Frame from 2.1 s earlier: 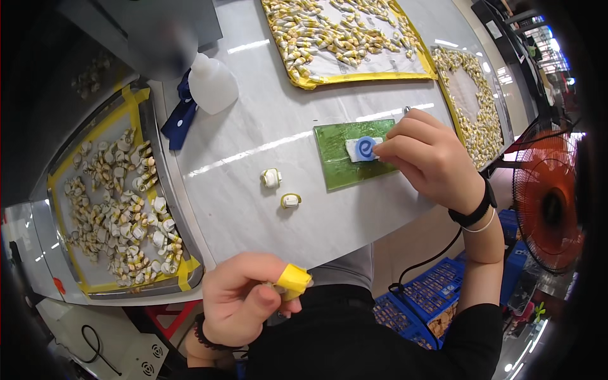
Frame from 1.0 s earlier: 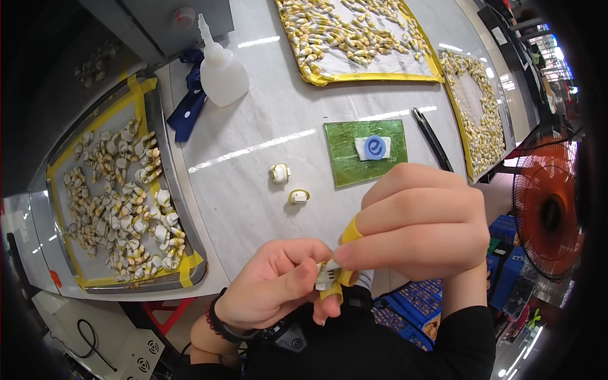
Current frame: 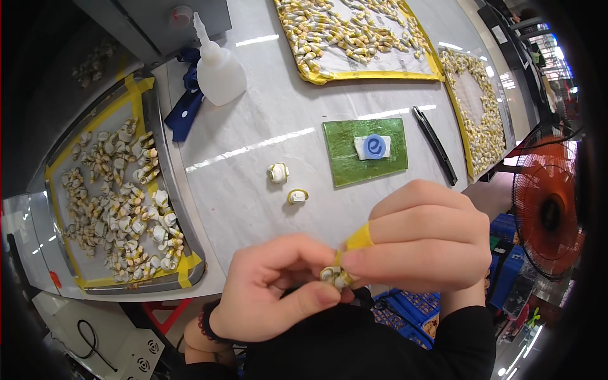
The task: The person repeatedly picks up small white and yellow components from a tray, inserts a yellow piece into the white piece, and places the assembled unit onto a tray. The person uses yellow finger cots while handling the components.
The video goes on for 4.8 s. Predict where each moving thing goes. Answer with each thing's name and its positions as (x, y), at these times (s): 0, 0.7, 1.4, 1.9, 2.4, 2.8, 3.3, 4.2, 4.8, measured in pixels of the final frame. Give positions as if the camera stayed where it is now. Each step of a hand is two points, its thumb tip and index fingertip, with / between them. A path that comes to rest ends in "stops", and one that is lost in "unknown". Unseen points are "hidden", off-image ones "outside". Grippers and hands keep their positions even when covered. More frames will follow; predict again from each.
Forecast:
white and yellow figurine torso: (333, 277) (340, 301) (338, 296) (341, 300) (342, 307) (338, 293) (338, 300) (350, 295) (348, 308)
white and yellow figurine arm: hidden (354, 309) (362, 300) (360, 306) (361, 306) (362, 296) (351, 288) (360, 304) (363, 319)
left hand: (334, 291)/(343, 260) (350, 319)/(338, 290) (353, 308)/(338, 273) (356, 313)/(334, 286) (357, 308)/(331, 297) (338, 322)/(335, 283) (320, 285)/(342, 278) (346, 324)/(333, 297) (347, 333)/(338, 316)
right hand: (359, 266)/(352, 257) (375, 294)/(368, 302) (358, 306)/(368, 285) (364, 294)/(365, 294) (363, 298)/(368, 294) (361, 289)/(365, 280) (371, 284)/(365, 277) (369, 301)/(372, 295) (381, 307)/(379, 318)

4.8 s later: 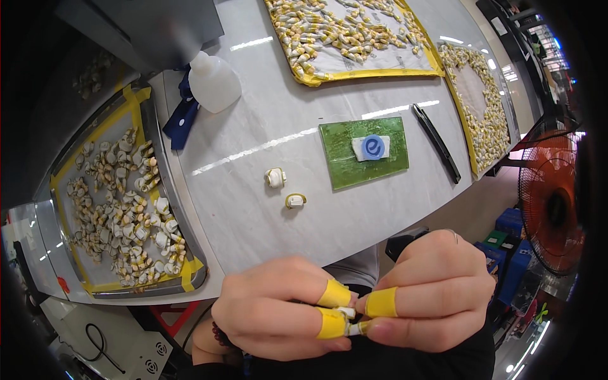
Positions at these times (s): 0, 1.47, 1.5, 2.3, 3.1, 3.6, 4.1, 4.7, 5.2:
white and yellow figurine torso: (345, 316) (350, 320) (349, 320) (305, 305) (257, 317) (242, 313) (256, 312) (258, 324) (305, 317)
white and yellow figurine arm: (358, 329) (363, 333) (363, 333) (318, 316) (262, 334) (245, 329) (266, 331) (271, 344) (330, 324)
white and yellow figurine arm: hidden hidden hidden hidden hidden hidden (380, 154) (378, 149) (327, 305)
left hand: (344, 341)/(332, 325) (357, 341)/(339, 324) (356, 342)/(339, 324) (312, 325)/(291, 286) (238, 331)/(256, 295) (235, 322)/(249, 284) (244, 336)/(265, 288) (265, 359)/(275, 302) (330, 335)/(309, 302)
right hand: (378, 316)/(375, 328) (382, 318)/(378, 329) (383, 318)/(379, 330) (410, 274)/(406, 266) (476, 118)/(479, 113) (467, 136)/(459, 120) (404, 165)/(396, 154) (401, 159)/(392, 151) (342, 300)/(333, 297)

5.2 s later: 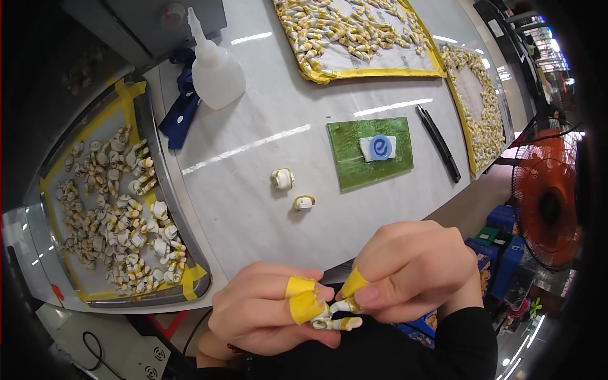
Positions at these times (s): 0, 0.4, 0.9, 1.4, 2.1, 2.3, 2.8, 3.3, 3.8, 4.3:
white and yellow figurine torso: (321, 318) (331, 320) (331, 304) (332, 300) hidden hidden hidden hidden hidden hidden
white and yellow figurine torso: (283, 179) (283, 179) (283, 179) (283, 179) (283, 179) (283, 179) (288, 270) (297, 375) (312, 277) (338, 277)
white and yellow figurine arm: (347, 324) (354, 325) (355, 315) (344, 314) hidden hidden hidden hidden hidden hidden
white and yellow figurine arm: hidden hidden hidden hidden hidden hidden hidden (400, 160) (380, 147) (348, 274)
left hand: (345, 334)/(325, 303) (346, 333)/(329, 308) (356, 312)/(333, 286) (333, 316)/(327, 288) (108, 233)/(98, 204) (238, 212)/(269, 179) (260, 202)/(276, 191) outside/(311, 349) (294, 292)/(318, 253) (318, 264)/(334, 272)
right hand: (359, 299)/(353, 297) (355, 306)/(357, 298) (355, 297)/(358, 289) (353, 309)/(354, 292) (432, 177)/(436, 155) (435, 90)/(432, 74) (377, 47)/(382, 41) (417, 165)/(415, 158) (397, 159)/(397, 152) (370, 260)/(363, 267)

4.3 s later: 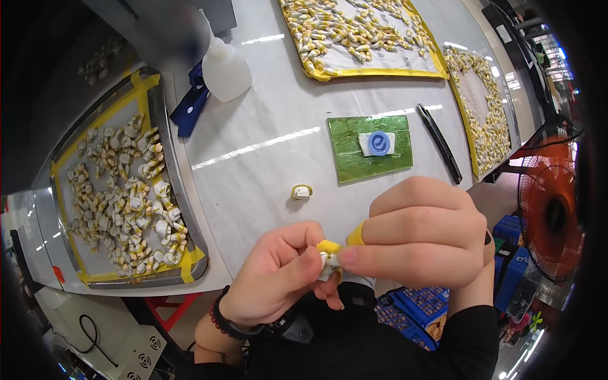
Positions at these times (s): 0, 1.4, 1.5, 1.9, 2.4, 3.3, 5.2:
white and yellow figurine torso: (328, 265) (345, 279) (347, 280) (350, 280) (345, 274) (306, 294) (280, 293)
white and yellow figurine arm: (335, 259) (347, 265) (348, 267) (352, 273) (358, 280) (318, 305) (299, 307)
left hand: (307, 248)/(325, 261) (331, 250)/(340, 271) (332, 252)/(340, 272) (336, 256)/(343, 273) (346, 299)/(344, 257) (315, 323)/(314, 266) (298, 323)/(276, 268)
right hand: (358, 247)/(349, 252) (356, 255)/(360, 263) (355, 254)/(359, 262) (361, 257)/(363, 260) (372, 273)/(375, 270) (470, 115)/(465, 106) (407, 158)/(394, 145)

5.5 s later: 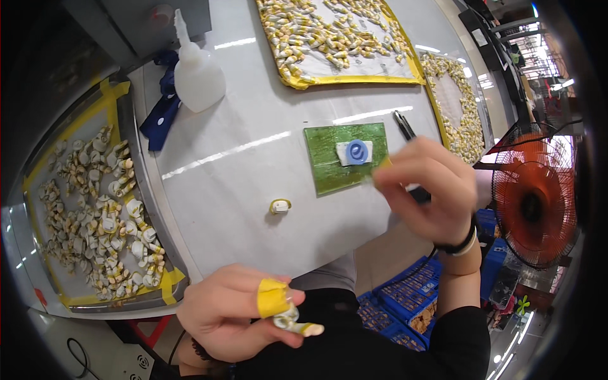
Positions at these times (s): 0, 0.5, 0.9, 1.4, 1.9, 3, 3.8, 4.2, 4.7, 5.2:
white and yellow figurine torso: (286, 318) (315, 320) (323, 327) (320, 307) (315, 308) hidden hidden hidden hidden hidden
white and yellow figurine torso: (280, 206) (280, 206) (280, 206) (280, 206) (280, 206) (280, 206) (265, 363) (274, 280) (305, 262) (327, 281)
white and yellow figurine arm: (309, 330) (339, 326) (345, 334) (345, 320) (330, 324) hidden hidden hidden hidden hidden
white and yellow figurine arm: (356, 199) (333, 308) (335, 317) (339, 302) hidden hidden hidden hidden hidden hidden
white and yellow figurine arm: hidden hidden hidden hidden hidden hidden (377, 156) (362, 155) (362, 259) (334, 269)
left hand: (315, 349)/(270, 296) (331, 330)/(320, 303) (334, 332)/(324, 316) (340, 317)/(323, 293) (319, 318)/(310, 294) (184, 246)/(197, 201) (305, 374)/(289, 333) (270, 284)/(286, 245) (292, 277)/(314, 235) (312, 274)/(335, 270)
right hand: (385, 189)/(383, 180) (344, 301)/(345, 300) (346, 320)/(355, 311) (351, 300)/(348, 292) (340, 313)/(338, 299) (398, 79)/(396, 66) (398, 154)/(393, 143) (383, 166)/(378, 156) (370, 240)/(376, 243) (358, 264)/(349, 264)

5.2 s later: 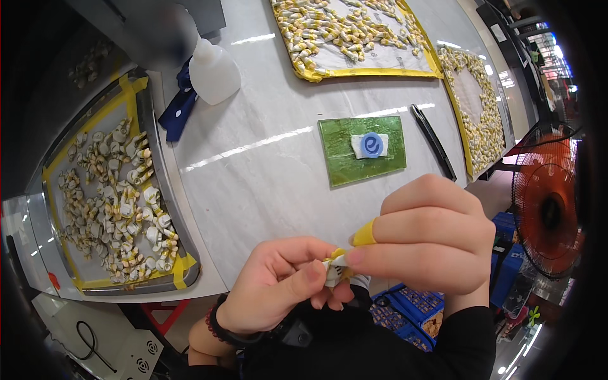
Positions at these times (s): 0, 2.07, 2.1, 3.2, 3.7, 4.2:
white and yellow figurine torso: (333, 273) (341, 276) (341, 275) (314, 300) (301, 301) (307, 306)
white and yellow figurine arm: (340, 260) (358, 282) (358, 283) (322, 308) (313, 310) (327, 314)
white and yellow figurine arm: hidden hidden hidden hidden (452, 76) (378, 152)
left hand: (318, 264)/(344, 264) (352, 295)/(346, 248) (352, 297)/(345, 250) (329, 324)/(300, 274) (321, 321)/(294, 277) (329, 344)/(296, 282)
right hand: (366, 257)/(354, 256) (370, 270)/(373, 269) (373, 274)/(374, 272) (452, 87)/(455, 80) (460, 85)/(456, 77) (403, 162)/(393, 150)

